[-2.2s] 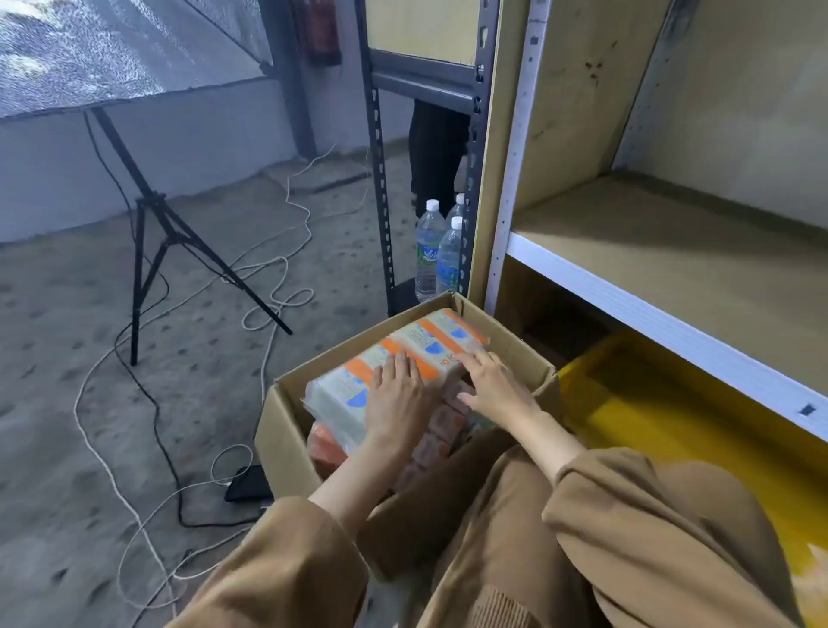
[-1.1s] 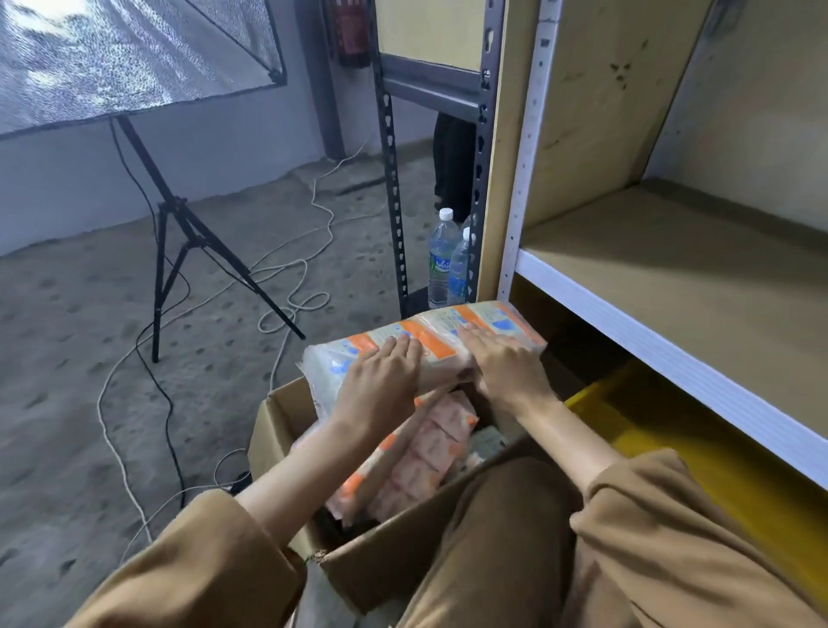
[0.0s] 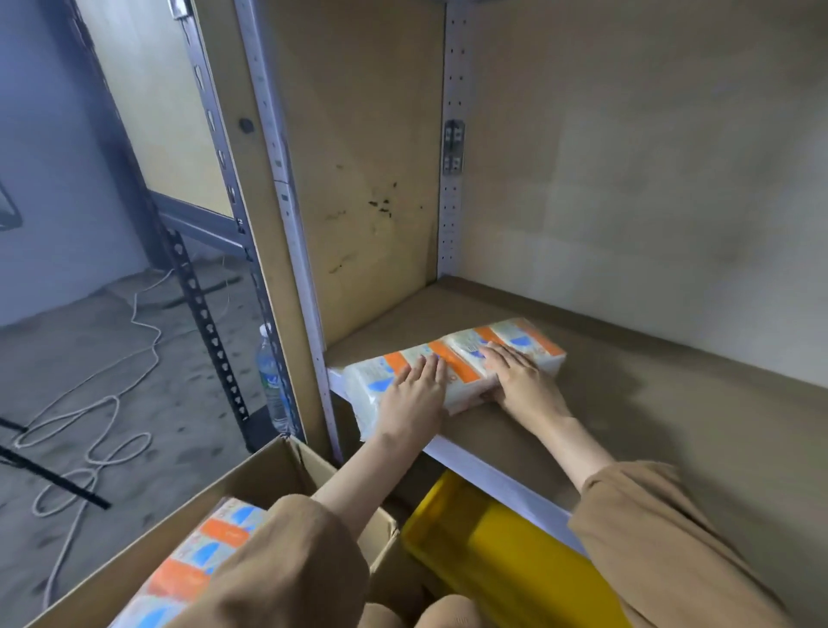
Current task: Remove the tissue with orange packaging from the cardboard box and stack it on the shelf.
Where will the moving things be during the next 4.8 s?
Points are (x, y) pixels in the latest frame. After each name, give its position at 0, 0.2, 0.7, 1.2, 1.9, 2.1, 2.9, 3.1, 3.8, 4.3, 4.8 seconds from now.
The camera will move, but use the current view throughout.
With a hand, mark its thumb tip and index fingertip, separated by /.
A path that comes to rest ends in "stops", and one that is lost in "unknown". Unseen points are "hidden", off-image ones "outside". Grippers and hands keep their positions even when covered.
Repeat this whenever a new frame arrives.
white tissue pack with orange stripes: (453, 370) (451, 370) (433, 330) (428, 307) (419, 296) stops
striped tissue pack with orange end: (194, 565) (194, 565) (194, 565) hidden hidden hidden outside outside outside (127, 619) (248, 457)
left hand: (445, 395)/(440, 342) (435, 408)/(420, 347) (417, 344)/(406, 315) (412, 314)/(405, 291) (420, 312)/(400, 286) (431, 318)/(404, 287) outside/(234, 618) outside/(174, 600) outside outside/(149, 582) (263, 461)/(270, 404)
right hand: (491, 380)/(484, 335) (486, 382)/(479, 332) (475, 383)/(481, 348) (455, 368)/(473, 342) (458, 365)/(472, 347) (459, 364)/(472, 353) (282, 565)/(286, 515) (252, 615)/(250, 557) outside/(221, 586) (211, 581)/(182, 552) (329, 425)/(298, 376)

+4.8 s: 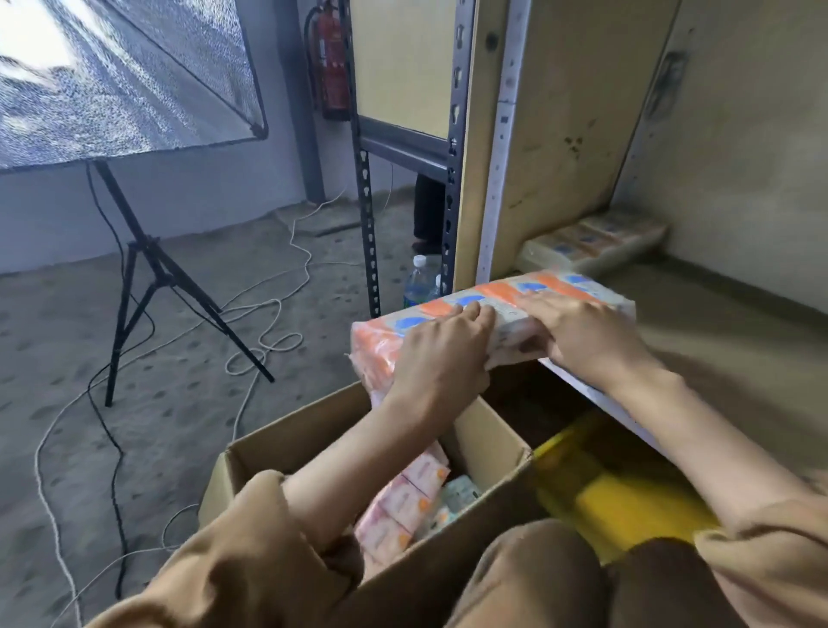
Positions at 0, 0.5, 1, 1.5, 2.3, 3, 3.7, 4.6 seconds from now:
striped tissue pack with orange end: (492, 326) (652, 330) (629, 331) (632, 271) (585, 216) (590, 217) stops
soft orange and white tissue pack: hidden (397, 434) (397, 434) (397, 434) (397, 434) (397, 434) (397, 434) (328, 471)
left hand: (482, 341)/(490, 297) (666, 337)/(680, 285) (634, 360)/(630, 294) (647, 254)/(634, 235) (601, 215)/(590, 193) (610, 245)/(591, 196) (498, 301)/(496, 290) (354, 487)/(330, 476)
right hand: (531, 330)/(506, 282) (705, 334)/(700, 284) (688, 344)/(679, 290) (683, 358)/(699, 311) (610, 324)/(628, 304) (622, 320)/(626, 304) (559, 363)/(557, 348) (373, 488)/(357, 449)

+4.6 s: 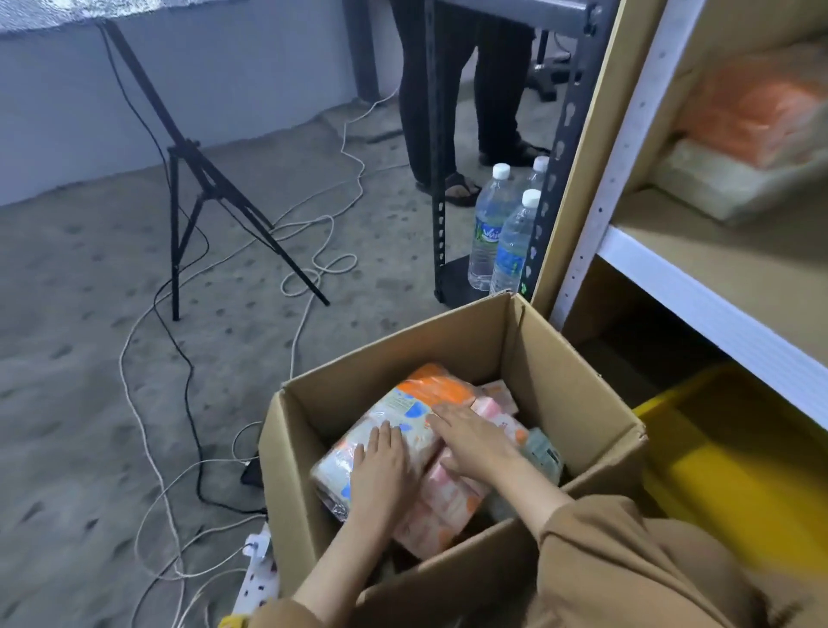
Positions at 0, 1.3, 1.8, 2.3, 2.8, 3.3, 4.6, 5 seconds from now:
soft orange and white tissue pack: (392, 435) (485, 326) outside outside outside outside (806, 36) (825, 37)
left hand: (419, 447)/(391, 428) (459, 412)/(460, 382) (813, 409)/outside outside outside outside outside outside
right hand: (440, 448)/(421, 402) (529, 342)/(497, 278) outside outside outside outside outside outside

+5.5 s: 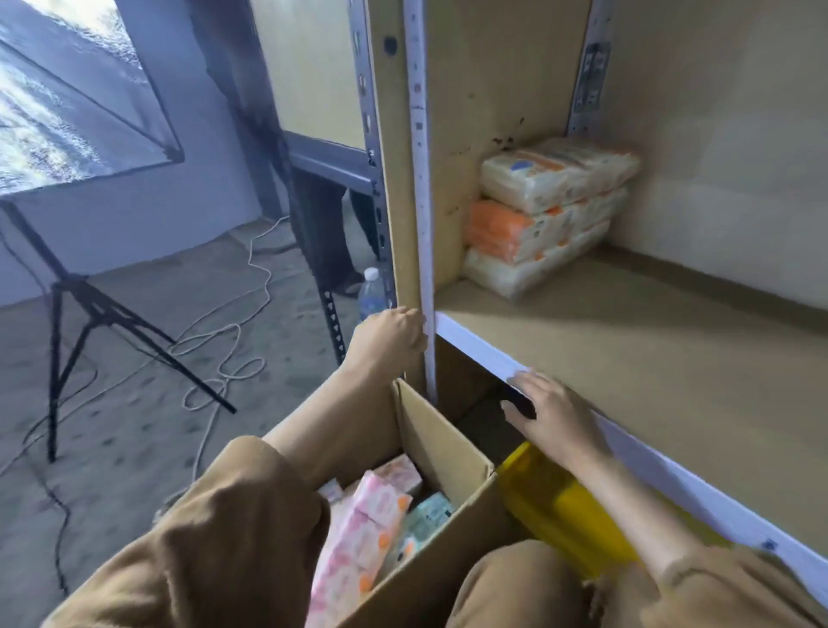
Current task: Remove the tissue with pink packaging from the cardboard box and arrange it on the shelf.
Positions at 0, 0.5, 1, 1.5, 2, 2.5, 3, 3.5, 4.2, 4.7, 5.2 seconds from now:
pink tissue pack with orange dots: (356, 550) (356, 550) (343, 567) (355, 581) (352, 583) (420, 462) (604, 368) outside outside outside outside
pale pink tissue pack: hidden (288, 582) (295, 558) (305, 552) (296, 560) (293, 536) (348, 388) (594, 317) (662, 351) (657, 342) (658, 336)
left hand: (419, 331)/(417, 322) (306, 512)/(315, 494) (287, 549)/(289, 524) (313, 570)/(287, 524) (298, 580)/(282, 543) (275, 557)/(273, 504) (326, 400)/(334, 341) (558, 318)/(571, 254) (626, 360)/(658, 295) (621, 335)/(660, 300) (624, 330)/(665, 295)
right hand: (498, 400)/(504, 378) (399, 507)/(397, 476) (362, 530)/(348, 502) (355, 542)/(341, 523) (363, 558)/(341, 520) (407, 485)/(412, 428) (601, 398)/(619, 339) outside outside outside outside

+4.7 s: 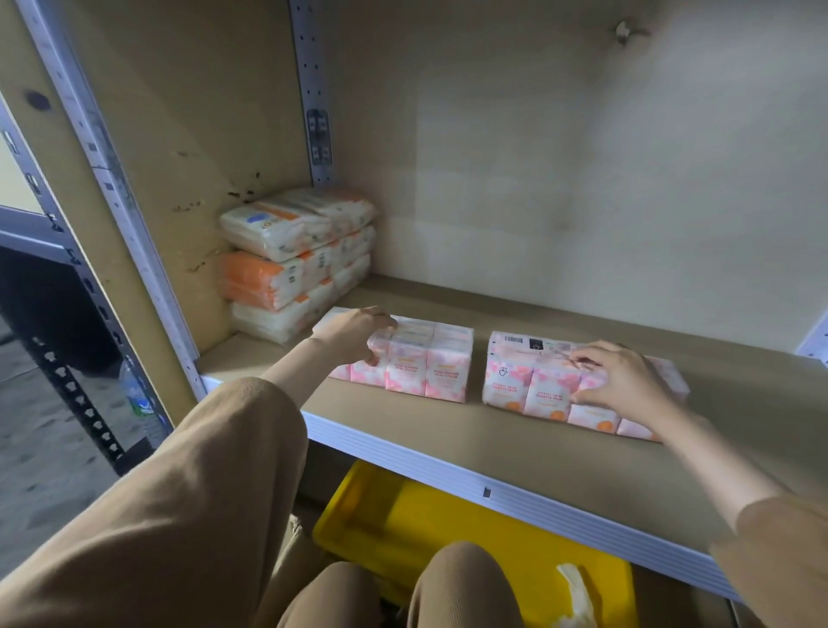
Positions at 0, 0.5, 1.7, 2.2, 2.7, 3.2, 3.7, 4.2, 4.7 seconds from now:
pink tissue pack with orange dots: (582, 386) (575, 384) (646, 363) (631, 403) (586, 364) (535, 301) (522, 289) (513, 278) (454, 295)
pale pink tissue pack: (395, 355) (396, 350) (395, 349) (393, 349) (403, 337) (412, 291) (413, 283) (416, 278) (397, 278)
left hand: (374, 355)/(397, 319) (376, 350)/(400, 313) (375, 350)/(400, 313) (377, 349)/(396, 308) (396, 342)/(404, 303) (407, 293)/(410, 258) (407, 280)/(413, 249) (391, 283)/(392, 271) (204, 468)/(213, 448)
right hand: (572, 399)/(570, 356) (560, 396)/(560, 353) (735, 360)/(760, 351) (659, 406)/(668, 371) (574, 381)/(574, 347) (538, 315)/(536, 298) (518, 301)/(523, 276) (478, 307)/(485, 297) (260, 458)/(257, 444)

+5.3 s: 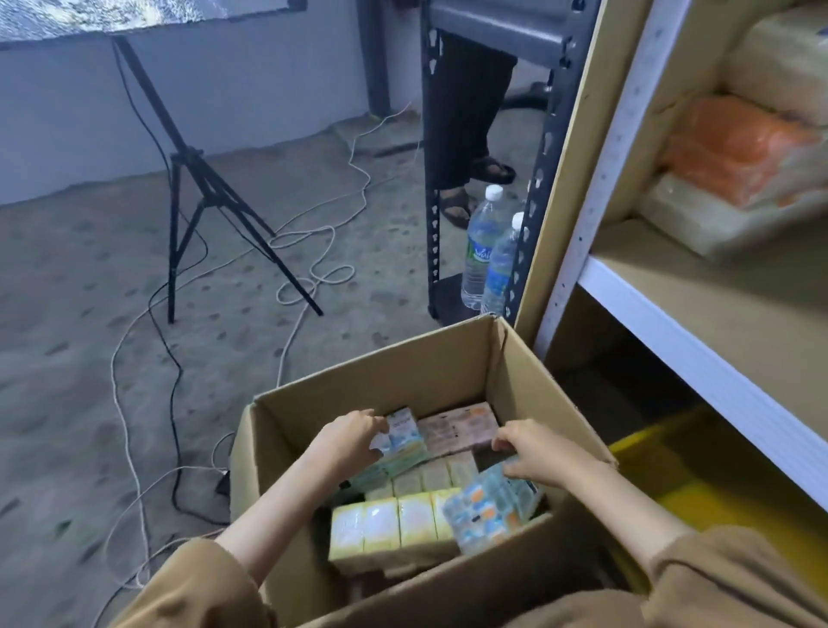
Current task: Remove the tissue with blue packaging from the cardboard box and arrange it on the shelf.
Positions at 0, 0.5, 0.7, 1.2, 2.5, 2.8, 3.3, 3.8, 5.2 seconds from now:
blue tissue pack with orange marks: (492, 508) (487, 513) (486, 521) (462, 485) (493, 431) hidden hidden hidden outside
light blue tissue pack: (382, 453) (368, 448) (367, 452) (376, 483) (347, 410) (407, 304) outside outside outside
left hand: (379, 448)/(386, 422) (369, 464)/(362, 428) (377, 473)/(365, 426) (393, 503)/(391, 443) (374, 443)/(369, 378) (442, 360)/(440, 227) outside outside outside
right hand: (498, 463)/(488, 440) (516, 492)/(484, 463) (519, 524)/(476, 483) (467, 501)/(452, 458) (500, 482)/(497, 370) outside unknown

